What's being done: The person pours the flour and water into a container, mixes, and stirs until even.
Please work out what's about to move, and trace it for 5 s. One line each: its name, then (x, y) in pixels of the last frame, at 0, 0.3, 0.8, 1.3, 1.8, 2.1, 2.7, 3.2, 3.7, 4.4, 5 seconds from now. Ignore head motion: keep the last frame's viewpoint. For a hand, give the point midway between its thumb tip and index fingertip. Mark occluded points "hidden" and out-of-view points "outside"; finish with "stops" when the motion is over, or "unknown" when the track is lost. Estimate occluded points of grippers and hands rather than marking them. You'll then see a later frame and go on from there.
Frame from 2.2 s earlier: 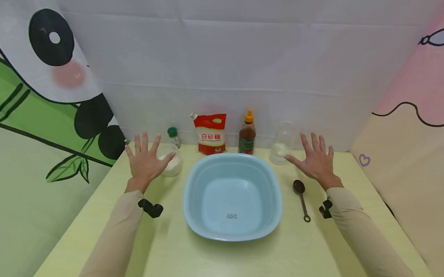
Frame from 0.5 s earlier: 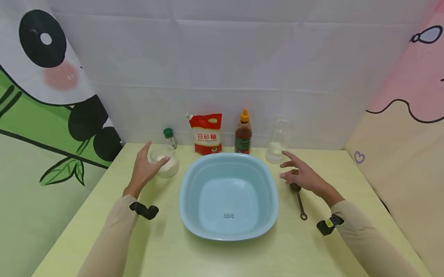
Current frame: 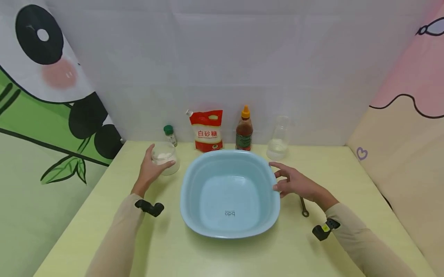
short clear flour jar: (166, 158) (166, 158) (165, 157) (167, 157) (161, 154) (162, 144) (196, 154) (214, 168) (218, 168) (219, 164) (221, 163)
left hand: (157, 152) (158, 152) (159, 151) (161, 151) (154, 147) (158, 142) (192, 153) (212, 171) (219, 176) (220, 174) (221, 172)

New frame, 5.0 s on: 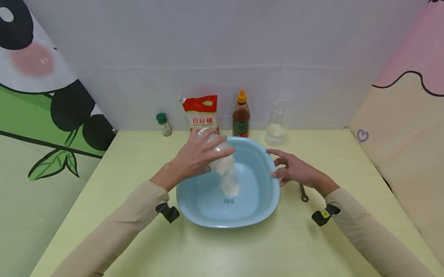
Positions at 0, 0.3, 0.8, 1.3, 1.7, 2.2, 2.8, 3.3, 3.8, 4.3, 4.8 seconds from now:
short clear flour jar: (217, 152) (214, 146) (207, 144) (208, 144) (208, 141) (220, 142) (221, 141) (218, 139) (193, 130) (183, 130) (166, 128)
left hand: (218, 161) (216, 155) (209, 152) (210, 152) (212, 149) (222, 148) (223, 147) (215, 139) (189, 124) (174, 120) (156, 120)

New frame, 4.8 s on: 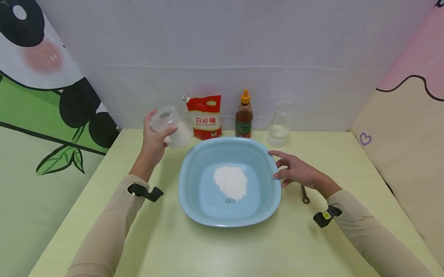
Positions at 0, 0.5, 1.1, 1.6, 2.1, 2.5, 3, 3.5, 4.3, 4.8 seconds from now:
short clear flour jar: (171, 127) (169, 140) (170, 146) stops
left hand: (161, 119) (159, 132) (162, 138) (164, 140) (160, 135) (164, 129) (183, 159) (186, 167) stops
right hand: (264, 163) (264, 163) (264, 163) (264, 164) (264, 163) (264, 164) (264, 163) (264, 163) (282, 116) (276, 113)

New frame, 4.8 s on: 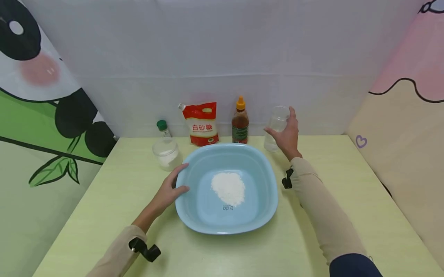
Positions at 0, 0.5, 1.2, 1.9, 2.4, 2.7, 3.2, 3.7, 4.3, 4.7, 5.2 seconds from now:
tall clear water bottle: (276, 129) (275, 129) (275, 129) (276, 136) (272, 150) (271, 155) (269, 158) (267, 160) (267, 159) (266, 158) (264, 156)
right hand: (271, 118) (270, 117) (268, 113) (258, 121) (247, 144) (245, 152) (241, 156) (238, 159) (237, 161) (237, 159) (235, 155)

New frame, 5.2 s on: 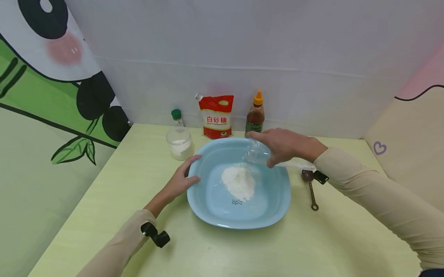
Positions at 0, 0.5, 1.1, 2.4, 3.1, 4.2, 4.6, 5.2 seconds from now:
tall clear water bottle: (280, 154) (277, 152) (276, 153) (281, 163) (282, 166) (281, 170) (281, 170) (286, 166)
right hand: (249, 151) (245, 151) (243, 151) (250, 161) (251, 163) (251, 168) (250, 167) (255, 162)

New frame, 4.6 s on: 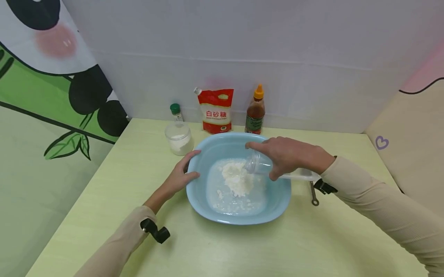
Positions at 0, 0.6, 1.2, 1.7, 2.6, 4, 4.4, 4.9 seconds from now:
tall clear water bottle: (282, 165) (287, 160) (287, 159) (286, 158) (283, 159) (304, 122) (306, 113) (300, 121)
right hand: (251, 162) (256, 157) (254, 157) (253, 155) (252, 159) (291, 102) (301, 94) (296, 103)

